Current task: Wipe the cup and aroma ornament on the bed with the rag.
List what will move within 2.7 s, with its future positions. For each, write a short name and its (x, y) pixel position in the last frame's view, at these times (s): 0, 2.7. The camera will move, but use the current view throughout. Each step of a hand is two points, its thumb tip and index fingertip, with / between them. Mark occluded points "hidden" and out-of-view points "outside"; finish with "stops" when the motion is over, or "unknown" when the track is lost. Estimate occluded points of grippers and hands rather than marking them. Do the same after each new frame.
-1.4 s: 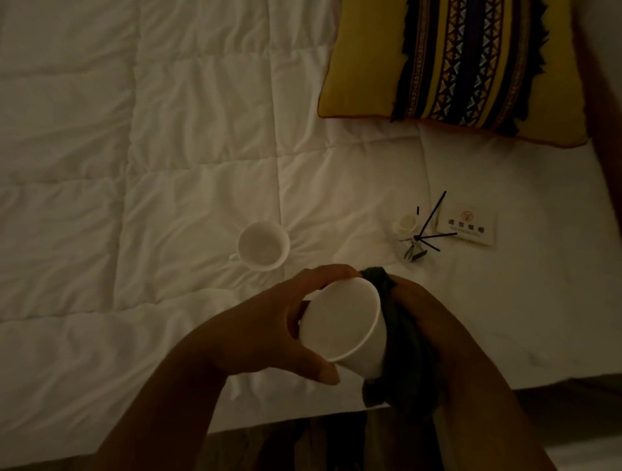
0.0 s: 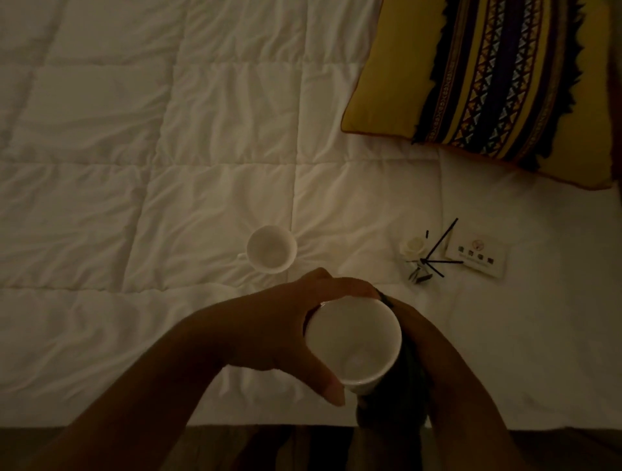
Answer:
white cup: (353, 342) (331, 252)
reed diffuser with white flower: (420, 269) (435, 281)
dark green rag: (397, 384) (471, 405)
left hand: (344, 395)/(384, 287) (429, 273)/(430, 264)
right hand: (368, 308)/(352, 312) (471, 396)/(470, 381)

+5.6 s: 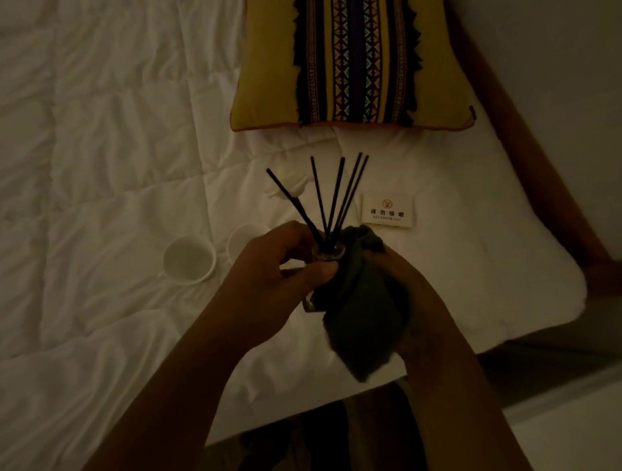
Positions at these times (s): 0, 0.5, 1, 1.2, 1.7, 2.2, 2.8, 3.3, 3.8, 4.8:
reed diffuser with white flower: (328, 272) (333, 260) (328, 246) stops
no-smoking sign: (387, 210) (387, 210) (387, 210) (387, 210) (387, 210) (389, 209) (421, 232) (394, 249) (419, 259) (415, 259)
dark green rag: (362, 301) (335, 332) (363, 331) (372, 315) (433, 303) (474, 300) (487, 249) (418, 245) (393, 260) (411, 263)
left hand: (329, 261)/(333, 246) (335, 251)/(330, 240) (332, 244)/(327, 235) (332, 242)/(326, 228) (367, 263)/(367, 252) (382, 218)/(358, 214) (408, 246)/(414, 241) (376, 271)/(377, 254) (390, 278)/(399, 268) (390, 281)/(398, 271)
right hand: (363, 251)/(343, 241) (335, 322)/(341, 289) (359, 313)/(363, 297) (379, 306)/(384, 295) (472, 312)/(425, 277) (508, 286)/(478, 264) (473, 243)/(493, 205) (412, 259)/(410, 227) (382, 288)/(387, 249) (390, 294)/(401, 263)

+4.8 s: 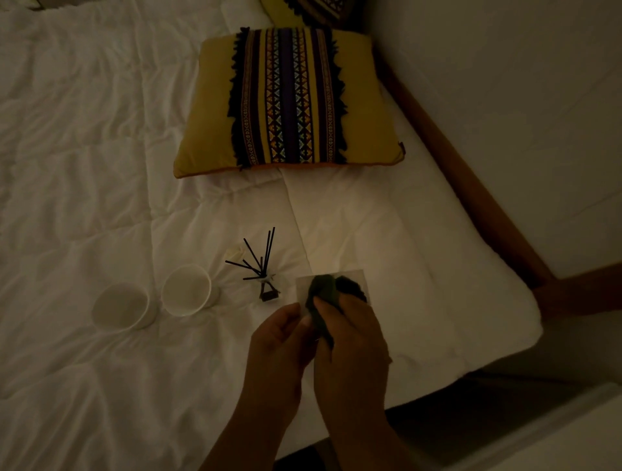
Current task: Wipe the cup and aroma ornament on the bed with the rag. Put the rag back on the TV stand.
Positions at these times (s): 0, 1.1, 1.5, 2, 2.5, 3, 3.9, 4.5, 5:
no-smoking sign: (332, 291) (324, 270) stops
dark green rag: (332, 296) (313, 360) hidden hidden hidden hidden hidden hidden hidden
left hand: (309, 316)/(321, 305) (288, 317)/(305, 316) unknown
right hand: (313, 331)/(321, 297) (316, 334)/(294, 302) unknown

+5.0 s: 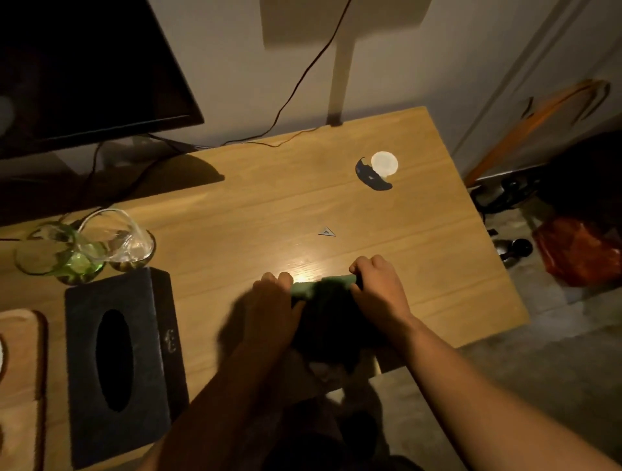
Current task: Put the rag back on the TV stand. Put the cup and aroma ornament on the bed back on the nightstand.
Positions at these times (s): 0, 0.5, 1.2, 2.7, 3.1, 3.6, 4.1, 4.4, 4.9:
left hand: (304, 300)/(290, 288) (432, 354)/(427, 340) outside unknown
right hand: (355, 287)/(354, 273) (493, 419)/(486, 407) outside unknown

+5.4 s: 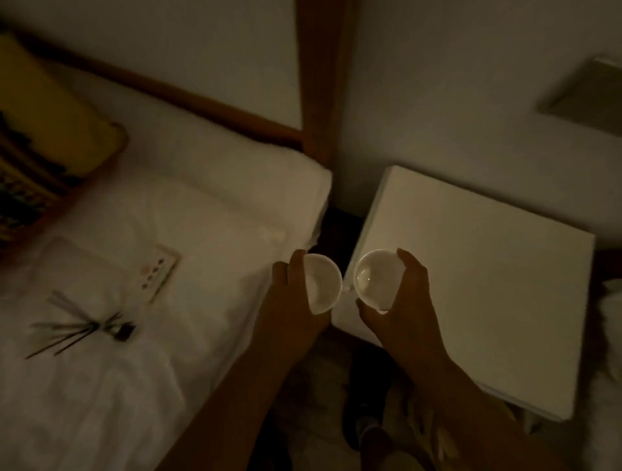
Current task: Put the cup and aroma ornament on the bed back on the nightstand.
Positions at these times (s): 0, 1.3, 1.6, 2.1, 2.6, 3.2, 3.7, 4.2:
white cup: (380, 281) (478, 212) (470, 204) stops
white cup: (317, 284) (435, 187) stops
reed diffuser with white flower: (115, 329) (115, 329) (115, 329) (115, 329) (115, 329) (117, 328) (324, 268) (538, 273)
no-smoking sign: (154, 273) (154, 273) (154, 273) (154, 273) (152, 274) (176, 277) (392, 264) (584, 298)
left hand: (337, 307)/(303, 247) (434, 211)/(437, 156) (413, 216)/(384, 167) (225, 298)/(219, 301) (124, 341)/(88, 333) (125, 322)/(130, 319) (336, 283)/(330, 256) (538, 291)/(553, 271)
right hand: (353, 303)/(399, 251) (458, 217)/(518, 188) (456, 219)/(513, 191) (228, 248)/(234, 226) (143, 278)/(155, 242) (171, 277)/(182, 263) (398, 270)/(412, 264) (593, 303)/(611, 305)

